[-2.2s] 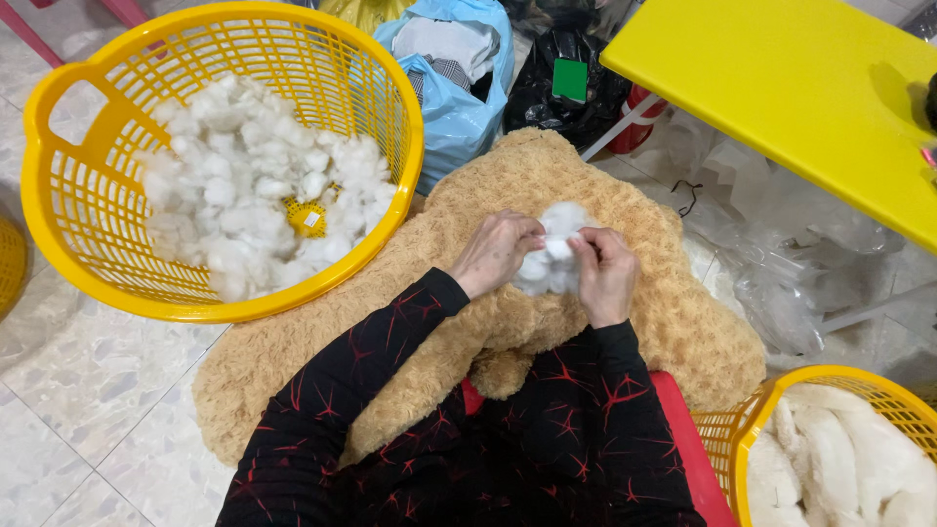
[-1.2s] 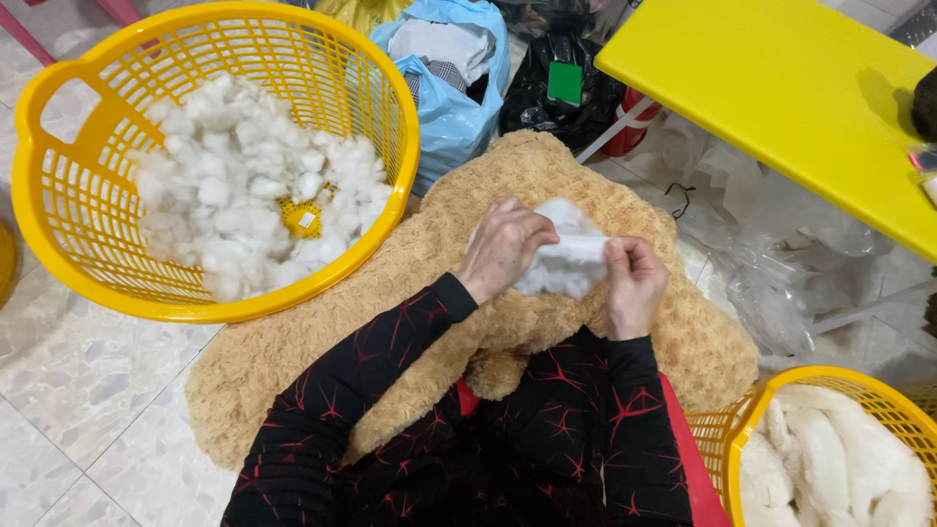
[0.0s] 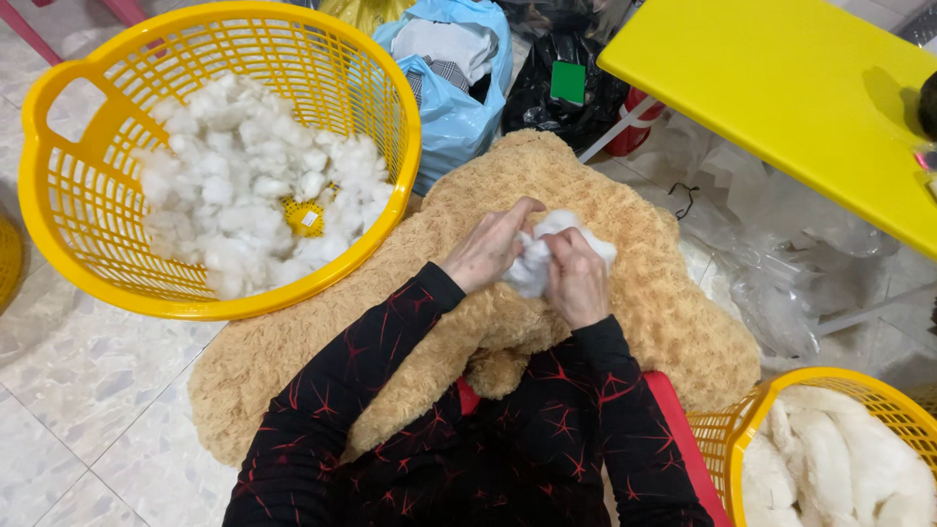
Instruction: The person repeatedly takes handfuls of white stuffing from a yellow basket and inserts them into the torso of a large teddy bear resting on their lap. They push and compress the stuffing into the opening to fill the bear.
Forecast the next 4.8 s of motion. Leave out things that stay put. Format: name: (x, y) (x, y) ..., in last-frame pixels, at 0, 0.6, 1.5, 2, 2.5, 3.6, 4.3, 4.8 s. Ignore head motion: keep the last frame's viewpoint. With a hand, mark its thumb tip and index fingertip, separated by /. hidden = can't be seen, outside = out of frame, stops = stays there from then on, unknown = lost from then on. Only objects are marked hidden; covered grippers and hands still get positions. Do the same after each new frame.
left hand: (515, 239)/(540, 210) (525, 245)/(516, 185) (488, 214)/(492, 205) (530, 238)/(535, 233) (497, 206)/(494, 201) (505, 205)/(513, 195) (531, 255)/(499, 195) (536, 245)/(537, 209)
right hand: (555, 254)/(543, 233) (594, 270)/(580, 243) (600, 251)/(603, 249) (553, 259)/(557, 252) (600, 251)/(609, 252) (587, 265)/(589, 246) (575, 260)/(577, 232) (539, 250)/(545, 204)

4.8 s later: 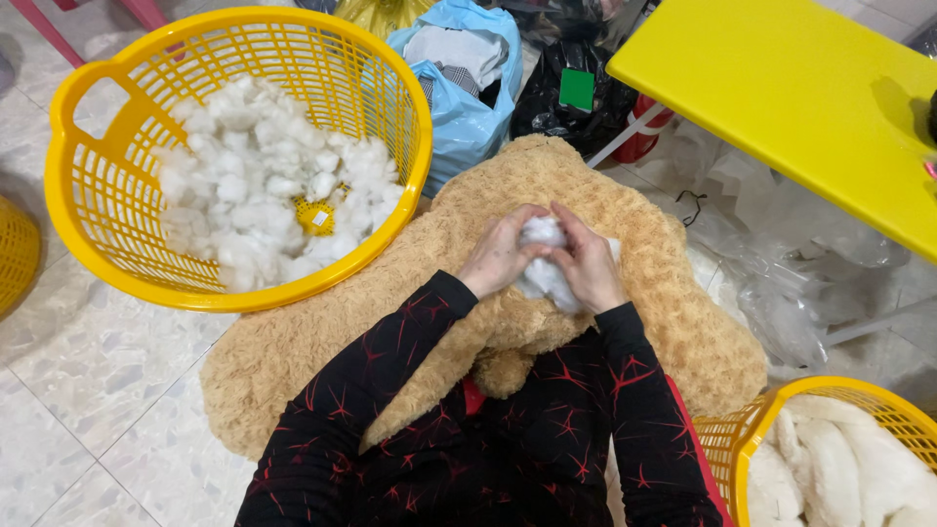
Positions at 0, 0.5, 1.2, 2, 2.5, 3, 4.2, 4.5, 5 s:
large tan teddy bear: (508, 299) (512, 303) (512, 287) (523, 288) (523, 286) (520, 288) (525, 291) (522, 285) (521, 294)
clump of white stuffing: (549, 261) (552, 266) (558, 262) (557, 254) (570, 250) (563, 258) (569, 265) (567, 253) (563, 273)
left hand: (541, 248)/(543, 213) (517, 227)/(536, 232) (543, 306)/(568, 277) (529, 297)/(526, 291) (536, 329)/(551, 261) (532, 328)/(518, 285) (536, 321)/(514, 280) (530, 305)/(541, 258) (519, 336)/(511, 295)
right hand: (545, 253)/(551, 208) (567, 246)/(566, 239) (605, 280)/(592, 255) (588, 271)/(586, 260) (530, 324)/(555, 256) (567, 327)/(605, 297) (582, 333)/(610, 307) (570, 338)/(561, 278) (577, 340)/(620, 321)

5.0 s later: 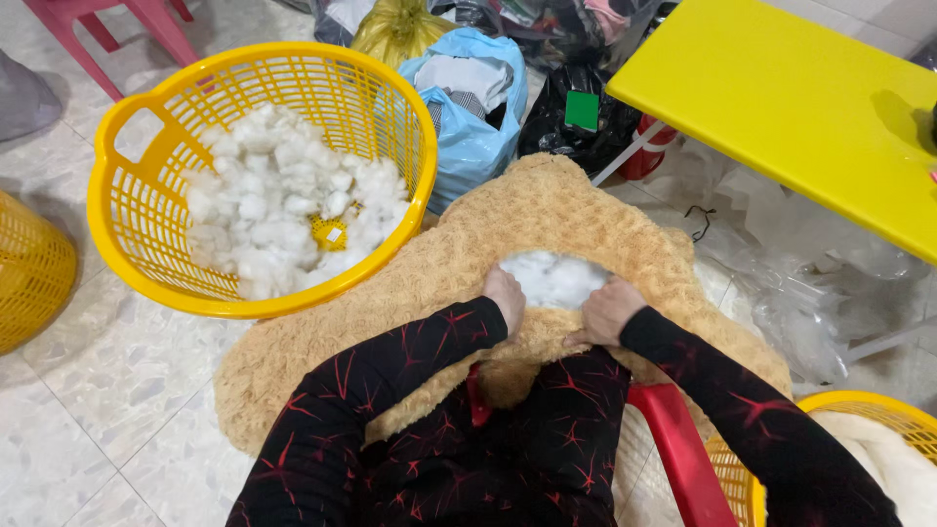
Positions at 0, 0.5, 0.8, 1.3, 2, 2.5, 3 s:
handful of white stuffing: hidden hidden hidden hidden hidden (283, 263) (310, 219)
left hand: (513, 344)/(506, 303) (521, 306)/(512, 298) (515, 331)/(507, 318) (529, 291)/(526, 259) (331, 218)/(325, 207) (313, 265)/(312, 259) (283, 221)/(300, 213)
right hand: (570, 346)/(614, 327) (545, 336)/(550, 262) (546, 350)/(556, 332) (557, 284)/(559, 276) (359, 292)/(354, 273) (320, 303)/(326, 296) (319, 286)/(307, 252)

